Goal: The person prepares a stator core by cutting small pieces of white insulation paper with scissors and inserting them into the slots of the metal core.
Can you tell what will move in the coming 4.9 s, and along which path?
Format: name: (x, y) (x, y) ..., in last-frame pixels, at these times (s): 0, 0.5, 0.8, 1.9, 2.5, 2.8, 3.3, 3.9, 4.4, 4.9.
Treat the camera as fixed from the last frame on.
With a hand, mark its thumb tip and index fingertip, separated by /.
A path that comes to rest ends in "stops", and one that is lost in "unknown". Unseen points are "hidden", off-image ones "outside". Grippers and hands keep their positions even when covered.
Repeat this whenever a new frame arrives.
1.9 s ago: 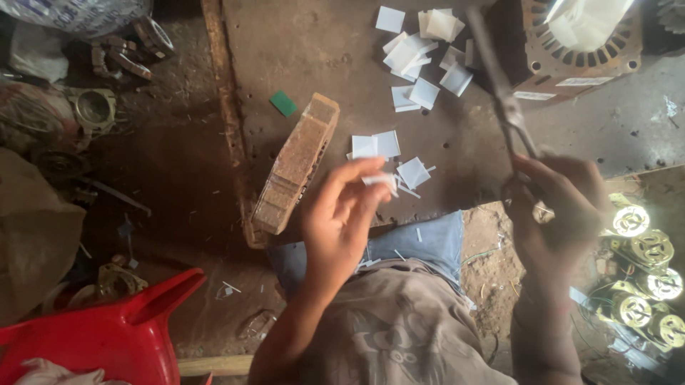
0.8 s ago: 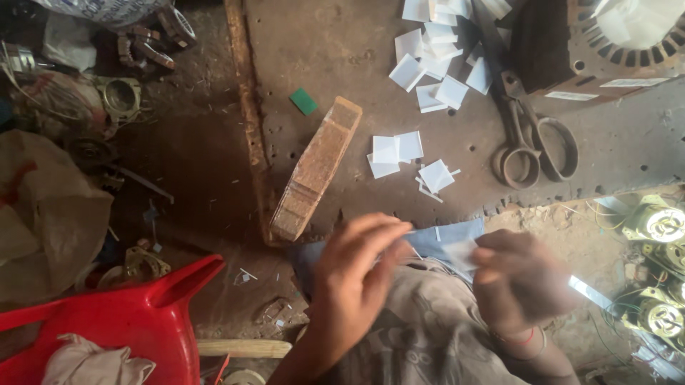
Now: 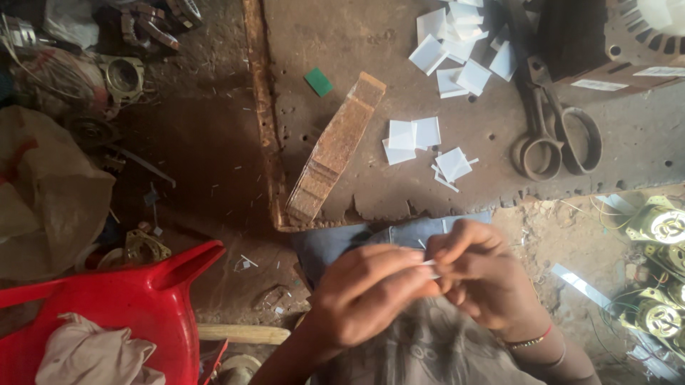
rusty metal stator core: (337, 148) (335, 141) (344, 157) (358, 176) (354, 182) (355, 175) (353, 174) (353, 174) (355, 169) (353, 167)
white insulation paper piece: (430, 267) (418, 222) (410, 220) hidden hidden hidden hidden hidden hidden hidden
white insulation paper piece: (454, 165) (454, 165) (454, 165) (454, 165) (454, 165) (448, 164) (404, 242) (400, 256) hidden hidden
left hand: (434, 290)/(426, 267) (319, 218)/(272, 163) (327, 223)/(315, 168) (347, 227)/(311, 174) (348, 201)/(309, 184) (334, 246)/(283, 223) (400, 249)/(397, 232) (409, 270)/(392, 256) (353, 223)/(326, 176) (352, 222)/(318, 169)
right hand: (448, 261)/(448, 255) (424, 236)/(436, 215) (416, 231)/(427, 206) (370, 210)/(378, 198) (427, 195)/(432, 183) (458, 177)/(456, 141) (419, 242)/(422, 232) (412, 276)/(409, 251) (380, 197)/(372, 190) (366, 200)/(368, 195)

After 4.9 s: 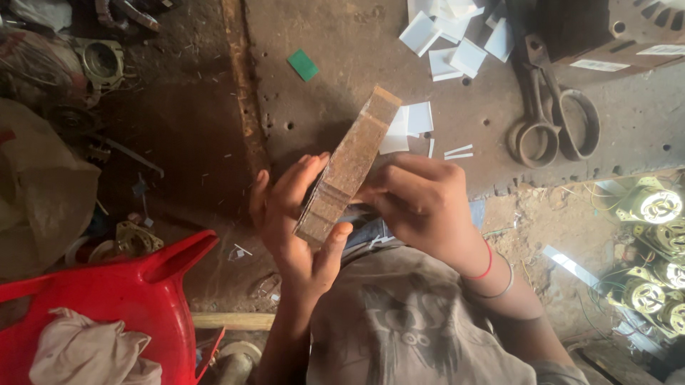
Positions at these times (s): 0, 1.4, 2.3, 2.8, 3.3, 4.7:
white insulation paper piece: (399, 121) (390, 235) (416, 269) (421, 268) (402, 265) hidden
left hand: (347, 223)/(310, 166) (366, 264)/(355, 257) (404, 270)/(397, 259) (426, 299)/(413, 282) (404, 276)/(385, 268) (324, 259)/(315, 139)
right hand: (361, 198)/(364, 193) (421, 223)/(414, 213) (426, 255)/(432, 251) (440, 269)/(444, 267) (406, 273)/(411, 247) (379, 173)/(382, 173)

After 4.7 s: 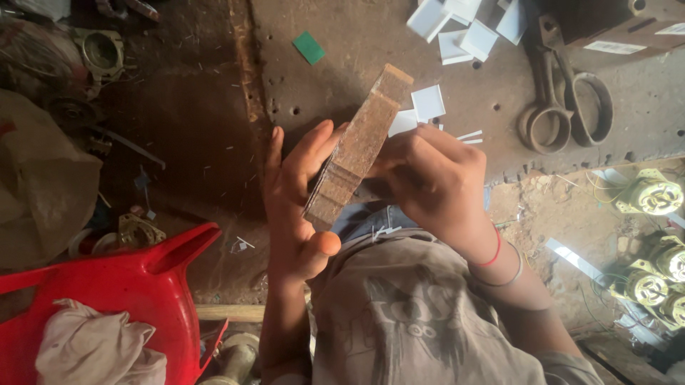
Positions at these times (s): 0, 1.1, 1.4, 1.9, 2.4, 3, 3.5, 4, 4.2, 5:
white insulation paper piece: (404, 122) (404, 122) (405, 145) (407, 235) (434, 266) (432, 258) (426, 259) (411, 227) (389, 149) hidden
left hand: (331, 242)/(319, 125) (276, 259)/(254, 191) (340, 286)/(334, 248) (390, 239)/(388, 226) (411, 262)/(409, 249) (437, 280)/(428, 266) (430, 284)/(415, 264) (402, 273)/(390, 255) (292, 248)/(297, 232) (326, 120)/(337, 113)
right hand: (384, 160)/(388, 158) (409, 151)/(404, 126) (401, 155)/(412, 128) (421, 236)/(421, 226) (443, 250)/(448, 246) (441, 263)/(436, 241) (444, 258)/(433, 243) (417, 224)/(422, 211) (403, 157)/(398, 148) (393, 143)/(406, 140)

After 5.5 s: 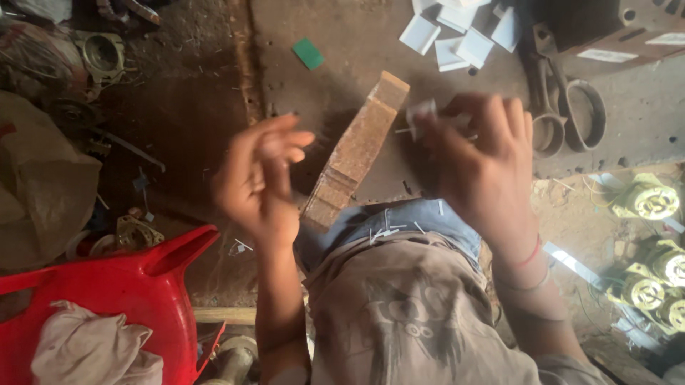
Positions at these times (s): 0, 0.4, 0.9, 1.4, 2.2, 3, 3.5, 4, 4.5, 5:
large metal scissors: (547, 61) (547, 61) (547, 61) (547, 61) (547, 61) (547, 61) (547, 61) (547, 61) (564, 80) (569, 79)
white insulation paper piece: (422, 118) (412, 202) (425, 231) (421, 232) hidden hidden hidden hidden hidden hidden
white insulation paper piece: (420, 34) (420, 34) (420, 34) (420, 34) (420, 34) (420, 34) (420, 34) (420, 34) (420, 34) (435, 50)
white insulation paper piece: (449, 56) (449, 56) (449, 56) (449, 56) (449, 56) (449, 56) (449, 56) (449, 56) (449, 56) (465, 67)
left hand: (270, 144)/(280, 128) (365, 253)/(362, 237) (411, 233)/(418, 223) (423, 253)/(409, 236) (292, 178)/(280, 171) (343, 120)/(342, 110) (333, 115)/(341, 105) (342, 115)/(341, 105) (426, 200)/(419, 148) (433, 102)/(435, 52)
right hand: (419, 141)/(419, 115) (423, 203)/(421, 202) (440, 228)/(435, 218) (441, 235)/(431, 222) (413, 152)/(396, 140) (390, 158)/(391, 143) (398, 124)/(408, 120) (454, 86)/(430, 52) (574, 130)/(578, 108) (592, 136)/(608, 128)

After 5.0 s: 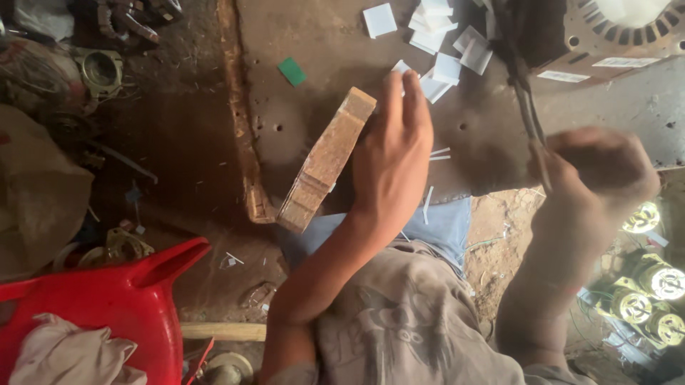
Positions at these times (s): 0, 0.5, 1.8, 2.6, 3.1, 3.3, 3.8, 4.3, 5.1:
large metal scissors: (524, 96) (508, 245) (493, 264) (473, 249) (471, 239) (555, 203) (506, 102) (511, 94) (511, 94)
white insulation paper piece: (404, 73) (431, 108) (450, 167) (457, 175) (462, 167) (459, 158) (453, 137) (453, 230) (415, 240)
white insulation paper piece: (432, 88) (445, 99) stops
left hand: (407, 120)/(404, 74) (433, 122)/(434, 94) (455, 169)/(456, 147) (450, 177)/(460, 159) (451, 158)/(465, 144) (436, 141)/(457, 103) (438, 164)/(458, 151) (443, 268)/(438, 241) (384, 287)/(360, 254)
right hand: (548, 147)/(562, 140) (510, 312)/(472, 270) (477, 319)/(465, 281) (479, 309)/(453, 280) (450, 290)/(455, 271) (496, 241)/(521, 216) (522, 159)/(523, 138) (456, 233)/(456, 229) (421, 250)/(433, 230)

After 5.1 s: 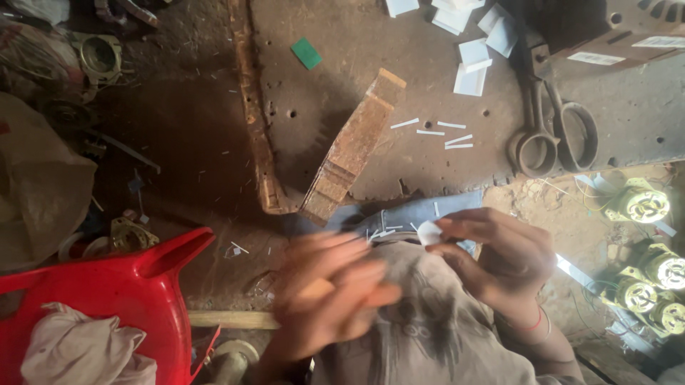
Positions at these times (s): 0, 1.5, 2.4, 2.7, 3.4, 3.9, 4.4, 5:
large metal scissors: (542, 78) (542, 78) (538, 86) (538, 148) (522, 222) (492, 252) (493, 249) (509, 251)
rusty metal stator core: (353, 147) (364, 137) stops
white insulation paper piece: (469, 81) (469, 81) (469, 81) (469, 81) (498, 125) (483, 145) (492, 168) (496, 150)
left hand: (397, 281)/(373, 246) (333, 187)/(334, 111) (320, 116)/(306, 125) (395, 200)/(401, 181) (489, 133)/(502, 110) (471, 145)/(480, 123) (481, 175)/(491, 155) (483, 143)/(487, 120)
right hand: (433, 242)/(445, 222) (386, 149)/(405, 146) (551, 157)/(548, 152) (522, 218)/(555, 194) (486, 262)/(491, 242) (523, 322)/(470, 286) (511, 314)/(466, 279) (486, 298)/(476, 268)

